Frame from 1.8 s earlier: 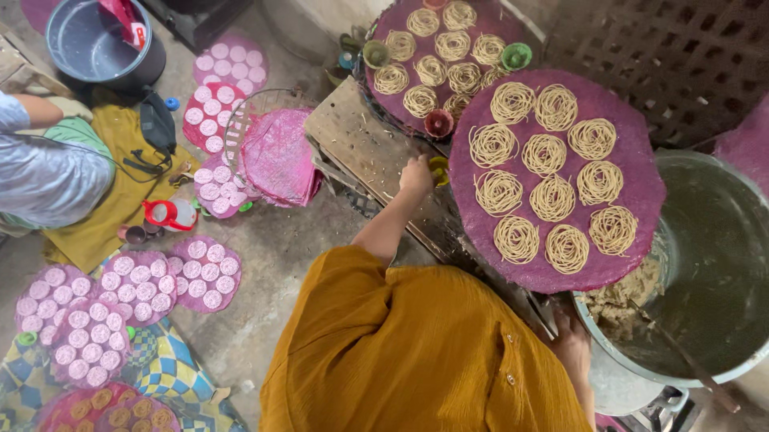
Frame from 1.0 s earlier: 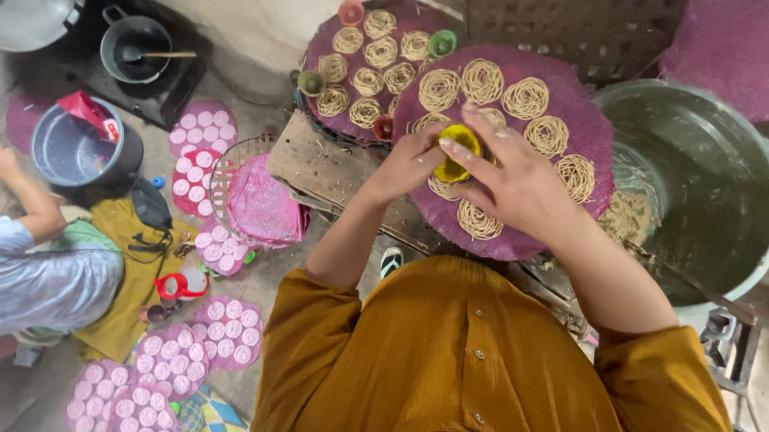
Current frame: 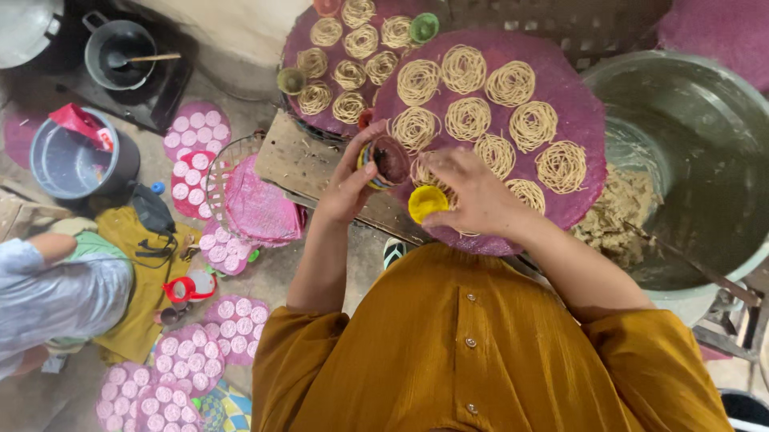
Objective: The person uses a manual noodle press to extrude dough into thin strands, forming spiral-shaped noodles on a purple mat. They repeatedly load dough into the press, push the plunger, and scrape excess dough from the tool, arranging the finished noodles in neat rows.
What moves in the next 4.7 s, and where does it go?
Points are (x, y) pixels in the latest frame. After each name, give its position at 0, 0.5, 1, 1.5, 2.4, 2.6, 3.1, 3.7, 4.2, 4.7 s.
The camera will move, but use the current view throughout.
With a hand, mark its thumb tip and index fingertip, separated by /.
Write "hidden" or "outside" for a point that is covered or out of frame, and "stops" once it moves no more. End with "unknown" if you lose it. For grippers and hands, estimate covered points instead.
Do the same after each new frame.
dark red plastic cup: (388, 160) (568, 180) (563, 201) (567, 197) (567, 197) (567, 197) (567, 197) (567, 197) hidden hidden
blue plastic cup: (373, 175) (492, 152) (489, 137) (570, 53) (567, 81) stops
darker yellow plastic cup: (365, 168) (470, 148) (468, 132) (416, 28) (394, 98) (396, 96) (396, 96) (396, 96) (400, 96) (403, 91)
left hand: (377, 166)/(383, 126) (497, 162)/(503, 105) (493, 139)/(495, 94) (430, 8)/outside (407, 114)/(358, 53) (379, 135)/(370, 120) (396, 152)/(383, 133) (405, 155)/(400, 138) (413, 151)/(408, 132) (421, 152)/(409, 130)
right hand: (427, 228)/(420, 160) (547, 210)/(551, 155) (535, 207)/(553, 139) (528, 72)/(558, 3) (556, 104)/(595, 46) (603, 133)/(638, 93) (619, 142)/(592, 153) (588, 135)/(629, 115) (378, 125)/(350, 73) (385, 121)/(371, 42)

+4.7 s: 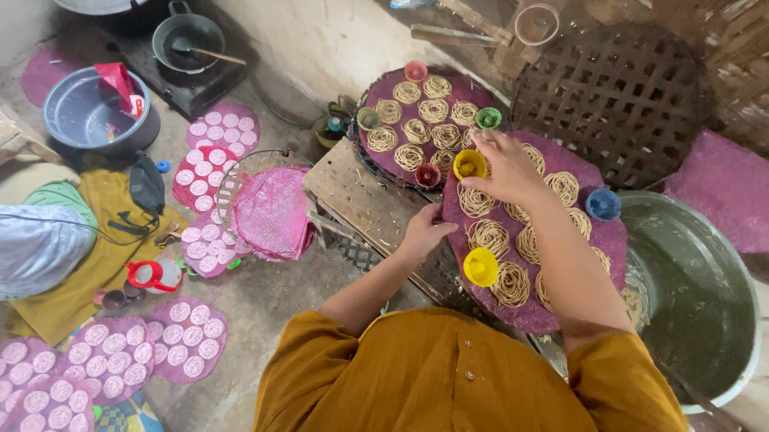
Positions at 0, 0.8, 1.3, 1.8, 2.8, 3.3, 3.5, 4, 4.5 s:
bright yellow plastic cup: (481, 266) (442, 148) (423, 152) (419, 165) stops
dark red plastic cup: hidden (557, 93) (487, 107) (487, 130) stops
blue plastic cup: (603, 204) (497, 107) (439, 54) (450, 77) stops
darker yellow plastic cup: (470, 166) (362, 69) (355, 111) (364, 120) stops
purple-lined tray of noodle spirals: (532, 230) (462, 73) (420, 104) (430, 117) (420, 117) stops
round woven bamboo tray: (610, 106) (610, 106) (610, 106) (610, 106) (608, 111) (599, 97) (595, 91) (504, 167) (499, 211)
left hand: (464, 219)/(457, 198) (394, 127)/(382, 115) (389, 132)/(370, 124) (395, 141)/(380, 133) (363, 186)/(344, 176) (282, 226)/(264, 217) (248, 258)/(232, 253) (367, 215)/(386, 205) (402, 239)/(406, 228)

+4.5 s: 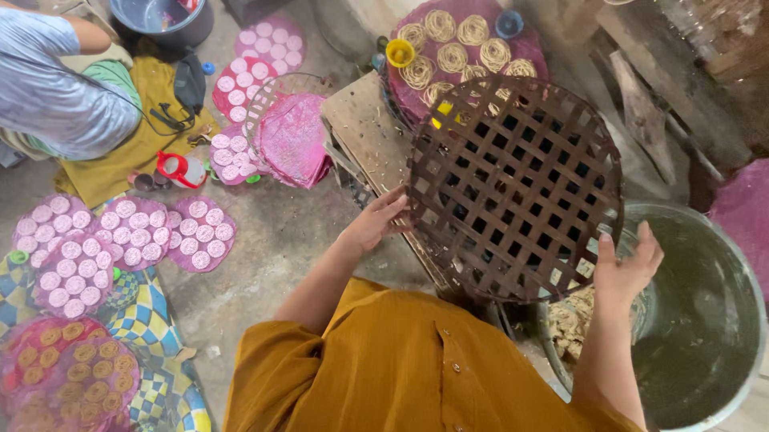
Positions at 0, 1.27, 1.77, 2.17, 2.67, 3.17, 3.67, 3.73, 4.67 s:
round woven bamboo tray: (514, 188) hidden hidden (531, 192) (521, 200) (547, 193) (617, 173) (568, 181) (528, 206)
empty purple mesh mat: (294, 138) (302, 134) (300, 129) (303, 112) (231, 67) (260, 124) (237, 153) (230, 144) (485, 173)
left hand: (406, 192)/(416, 183) (330, 140)/(328, 145) (330, 132)/(333, 139) (305, 102)/(304, 102) (209, 78)/(211, 64) (215, 135)/(227, 113) (181, 155)/(183, 128) (182, 146)/(182, 119) (529, 242)/(529, 237)

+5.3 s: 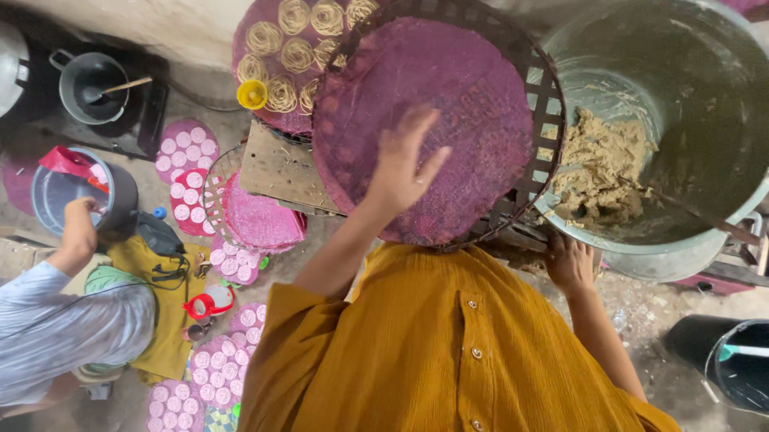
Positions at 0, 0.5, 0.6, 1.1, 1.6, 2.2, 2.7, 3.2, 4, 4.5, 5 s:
round woven bamboo tray: (442, 120) (437, 119) (438, 114) (438, 108) (431, 109) stops
empty purple mesh mat: (423, 130) (424, 120) (426, 114) stops
noodle press barrel with wooden handles: (519, 244) (538, 263) (550, 270) (669, 317) (641, 138) (684, 127) (600, 139) (559, 106) (532, 138) (558, 131) (542, 130)
noodle press plunger with wooden handles: hidden (563, 278) (579, 288) (686, 325) (697, 61) outside (744, 139) (672, 111) (639, 131) (657, 132) (642, 133)
long wooden-handled dough spatula: (694, 214) (694, 214) (694, 214) (694, 214) hidden hidden hidden (690, 220) (544, 200) (532, 195) (541, 193)
left hand: (447, 154)/(434, 115) (360, 164)/(312, 133) (362, 157)/(310, 123) (376, 160)/(323, 123) (603, 140)/(623, 64) (637, 130)/(620, 129) (587, 122)/(608, 109) (567, 119)/(571, 92) (557, 144)/(554, 122) (570, 138)/(576, 115) (563, 141)/(559, 119)
right hand: (532, 243)/(545, 213) (603, 305)/(615, 283) (636, 328)/(651, 308) (704, 346)/(726, 342) (637, 211)/(613, 209) (716, 143)/(737, 140) outside (635, 209)/(639, 211) (530, 194)/(522, 187) (513, 181)/(505, 177) (526, 191)/(517, 192)

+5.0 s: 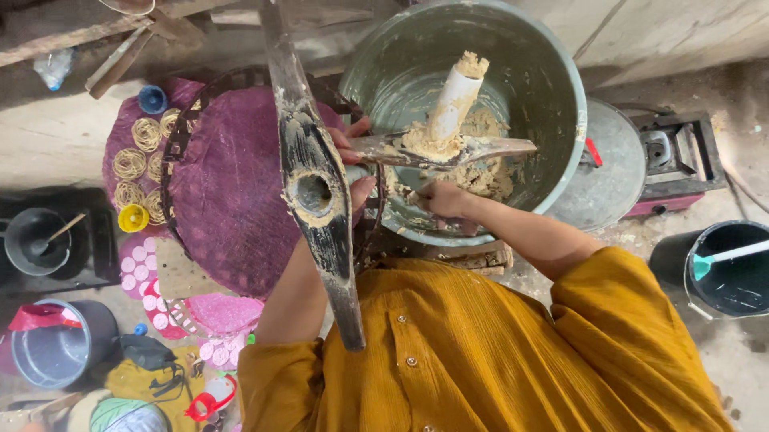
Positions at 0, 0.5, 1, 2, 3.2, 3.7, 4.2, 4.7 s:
noodle press barrel with wooden handles: (312, 192) (327, 185) (319, 185) (343, 176) (361, 173) (357, 178) (353, 150) (429, 135)
noodle press plunger with wooden handles: (433, 145) (433, 146) (415, 140) (431, 141) (439, 148) (424, 147) (441, 152) (441, 152)
long wooden-handled dough spatula: (427, 202) (447, 182) (536, 114) (527, 118) (509, 118) (505, 142) (536, 158) (547, 85)
left hand: (375, 175)/(355, 162) (386, 168)/(364, 148) (379, 169)/(353, 144) (393, 163)/(366, 124) (397, 164)/(382, 125) (386, 175)/(372, 125) (349, 134)/(356, 115) (422, 130)/(414, 102)
right hand: (417, 204)/(414, 205) (447, 190)/(438, 177) (511, 129)/(515, 120) (502, 119)/(510, 121) (474, 129)/(477, 123) (487, 166)/(486, 160) (534, 165)/(523, 168) (586, 101)/(553, 79)

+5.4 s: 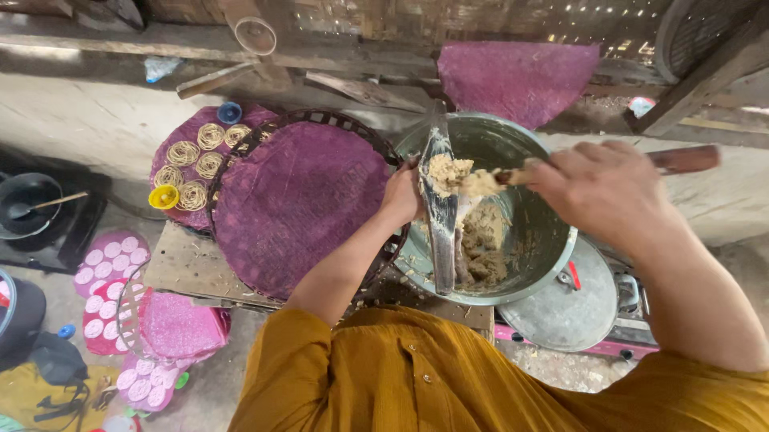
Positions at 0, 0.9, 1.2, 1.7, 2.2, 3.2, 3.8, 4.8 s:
noodle press barrel with wooden handles: (440, 180) (456, 181) (448, 171) (454, 178) (444, 166) (375, 143) (313, 210) (359, 216)
noodle press plunger with wooden handles: (464, 214) (464, 214) (464, 214) (464, 214) (464, 214) (464, 214) (422, 235) (390, 217)
long wooden-handled dough spatula: (565, 170) (534, 172) (595, 139) (551, 168) (514, 206) (562, 246) hidden hidden
left hand: (430, 192)/(429, 167) (446, 195)/(447, 167) (437, 183)/(434, 153) (441, 182)/(441, 163) (437, 176)/(431, 150) (384, 132)/(396, 121) (336, 233)/(329, 176) (372, 239)/(372, 211)
right hand: (543, 188)/(535, 166) (499, 192)/(481, 176) (578, 142)/(587, 141) (527, 186)/(507, 174) (506, 203)/(516, 192) (559, 249)/(567, 240) (471, 256)/(394, 220) (399, 286)/(416, 208)

